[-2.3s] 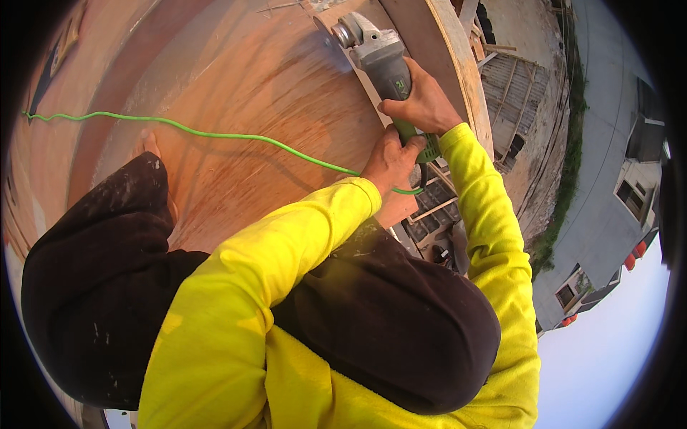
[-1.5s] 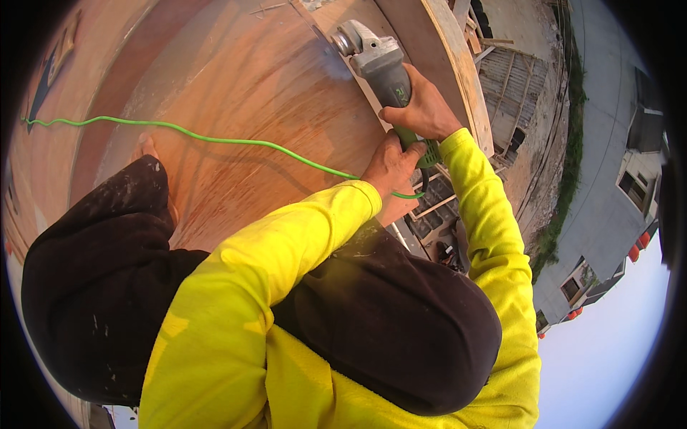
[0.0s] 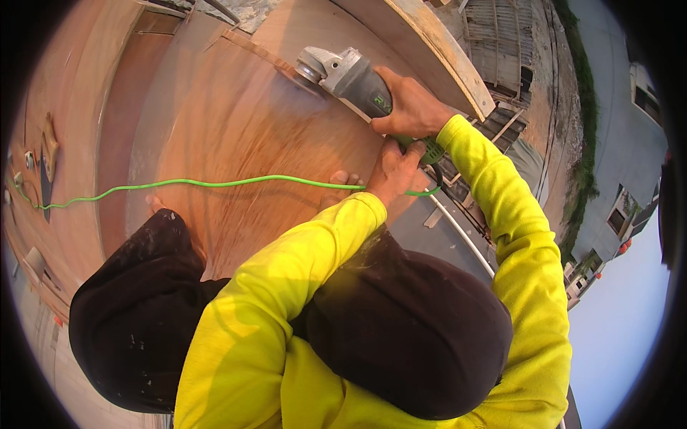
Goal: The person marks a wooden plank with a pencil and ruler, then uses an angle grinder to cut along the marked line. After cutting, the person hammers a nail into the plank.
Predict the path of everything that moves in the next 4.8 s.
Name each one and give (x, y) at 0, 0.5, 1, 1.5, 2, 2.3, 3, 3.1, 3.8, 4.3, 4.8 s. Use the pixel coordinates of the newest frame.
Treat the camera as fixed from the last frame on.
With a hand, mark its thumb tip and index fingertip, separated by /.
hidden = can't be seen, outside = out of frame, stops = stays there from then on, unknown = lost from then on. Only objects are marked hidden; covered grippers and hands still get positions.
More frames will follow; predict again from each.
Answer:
green and grey corded angle grinder: (367, 93) (370, 98) (398, 102) (453, 157) (444, 154) (448, 144) (449, 160) (433, 129) (312, 45) (387, 85) (408, 115)
thin plywood offcut strip: (258, 53) (258, 53) (258, 53) (289, 64) (281, 57) (279, 59) (283, 177) (232, 170) (185, 59) stops
left hand: (418, 140)/(413, 135) (420, 148)/(418, 141) (421, 169)/(420, 155) (289, 78)/(283, 67) (306, 66)/(284, 72) (306, 81)/(292, 70) (290, 187)/(276, 193) (250, 180)/(237, 177) (143, 160)/(134, 145) (177, 110)/(171, 88) (238, 60)/(217, 57)
right hand: (376, 120)/(372, 79) (379, 128)/(374, 84) (397, 134)/(397, 81) (438, 182)/(455, 146) (429, 180)/(439, 146) (431, 173)/(443, 127) (433, 188)/(442, 149) (421, 157)/(431, 109) (320, 70)/(317, 37) (391, 119)/(390, 76) (414, 147)/(407, 101)

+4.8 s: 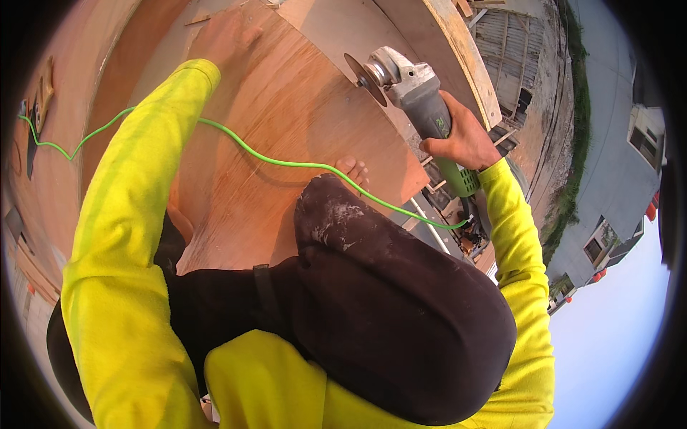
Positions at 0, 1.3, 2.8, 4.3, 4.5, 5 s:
green and grey corded angle grinder: (426, 113) (425, 105) (417, 112) (420, 121) (420, 121) (423, 126)
left hand: (258, 29)/(235, 22) (251, 25)/(247, 10) (241, 28)/(223, 17) (241, 26)/(224, 11) (241, 27)/(222, 9) (243, 29)/(223, 15)
right hand: (428, 145)/(426, 99) (427, 138)/(424, 93) (422, 142)/(421, 99) (425, 152)/(427, 113) stops

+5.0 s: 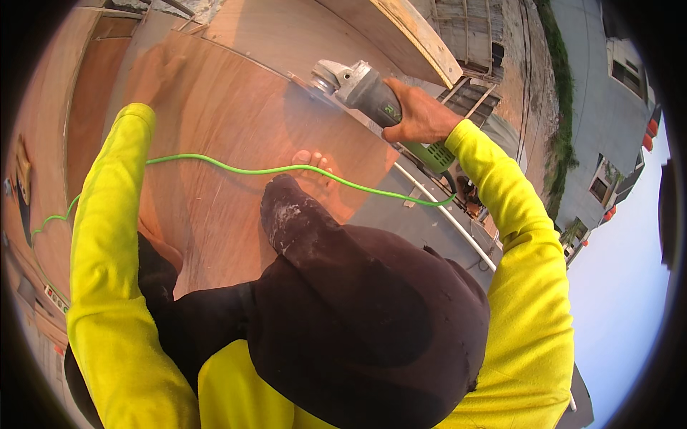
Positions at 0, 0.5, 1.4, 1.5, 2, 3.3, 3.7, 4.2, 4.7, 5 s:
green and grey corded angle grinder: (377, 102) (383, 110) (397, 126) (397, 127) (413, 135) (408, 136) (404, 134) (411, 140) (438, 161) (436, 161)
left hand: (181, 57)/(162, 49) (176, 55)/(158, 49) (176, 60)/(159, 48) (175, 60)/(159, 48) (174, 58)/(158, 49) (166, 62)/(146, 50) stops
right hand: (387, 132)/(383, 91) (396, 142)/(392, 99) (407, 156)/(403, 115) (408, 156)/(404, 116) (424, 166)/(418, 126) (415, 164)/(410, 129) (412, 163)/(407, 130) (420, 167)/(416, 136) (443, 184)/(440, 153) (443, 185)/(439, 152)

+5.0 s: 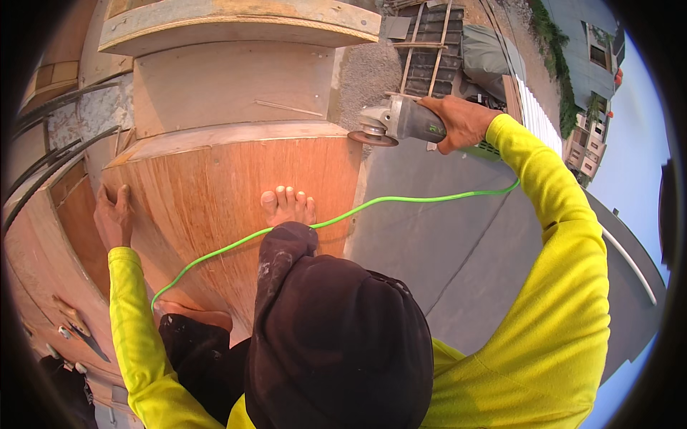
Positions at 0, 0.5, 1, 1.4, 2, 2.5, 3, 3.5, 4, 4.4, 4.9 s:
green and grey corded angle grinder: (422, 122) (399, 119) (275, 105) (257, 104) (252, 104) (259, 104) (248, 106) (249, 107) (260, 109) (255, 112) (273, 113)
left hand: (121, 185)/(102, 181) (124, 186)/(106, 186) (129, 177)/(114, 179) (131, 173)/(116, 177) (131, 173)/(119, 180) (129, 172)/(117, 181) (129, 172)/(116, 179) (126, 174)/(114, 179) (125, 181)/(110, 184) (124, 183)/(111, 190) (123, 186)/(109, 187)
right hand: (442, 146)/(422, 111) (427, 145)/(399, 105) (303, 131)/(279, 93) (282, 131)/(262, 93) (276, 130)/(255, 92) (284, 130)/(261, 91) (272, 131)/(251, 93) (275, 131)/(250, 91) (288, 132)/(267, 98) (283, 138)/(267, 105) (301, 140)/(285, 106)

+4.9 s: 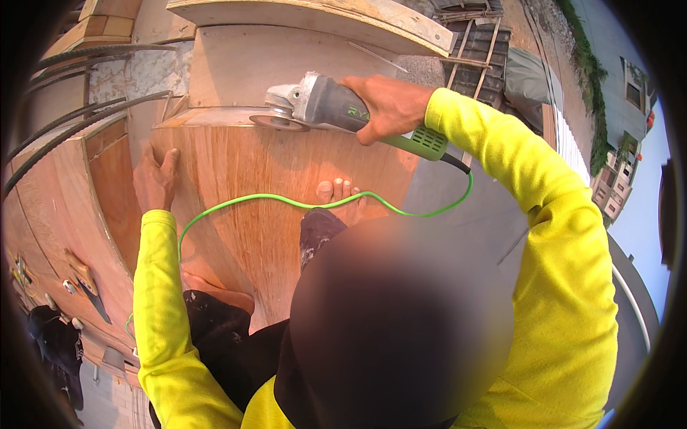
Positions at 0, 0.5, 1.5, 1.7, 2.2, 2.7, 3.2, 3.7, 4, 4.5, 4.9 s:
green and grey corded angle grinder: (339, 106) (428, 117) (378, 101) (352, 96) (341, 94) (329, 92) stops
left hand: (170, 149)/(154, 148) (221, 134)/(203, 103) (395, 120)/(407, 116) (370, 89)/(379, 86) (370, 81)/(363, 76) (353, 78)/(357, 78) stops
right hand: (364, 137)/(350, 102) (440, 151)/(430, 112) (387, 138)/(379, 76) (365, 141)/(349, 73) (384, 143)/(362, 74) (375, 134)/(354, 75) (372, 134)/(348, 74) stops

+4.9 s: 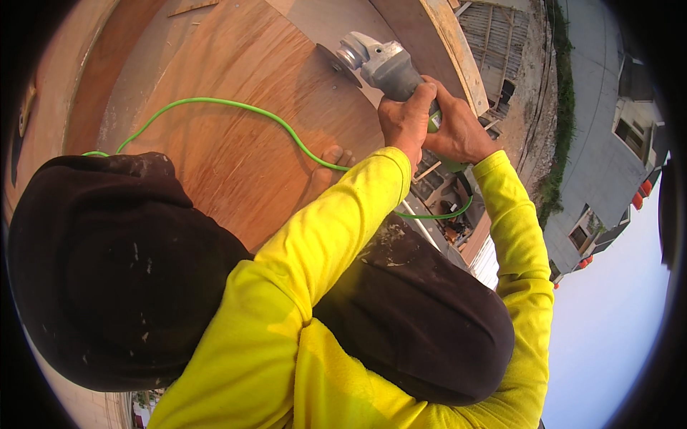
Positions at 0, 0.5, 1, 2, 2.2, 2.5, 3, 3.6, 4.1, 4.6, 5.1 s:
green and grey corded angle grinder: (399, 82) (414, 98) (402, 86) (402, 90) (408, 98) (403, 93) (396, 88) (400, 92) (402, 98) stops
left hand: (429, 86)/(421, 86) (441, 105)/(428, 101) (431, 90)/(419, 88) (430, 96)/(421, 93) (433, 104)/(421, 103) (432, 100)/(415, 99) (426, 96)/(414, 96) (430, 99)/(416, 96) (429, 105)/(417, 100) (426, 100)/(414, 99) (426, 104)/(416, 105)
right hand: (412, 134)/(422, 78) (422, 150)/(432, 96) (414, 137)/(422, 84) (416, 141)/(423, 88) (419, 148)/(428, 97) (413, 144)/(424, 93) (409, 141)/(418, 87) (413, 142)/(422, 91) (416, 147)/(425, 95) (411, 145)/(421, 95) (410, 148)/(420, 98)

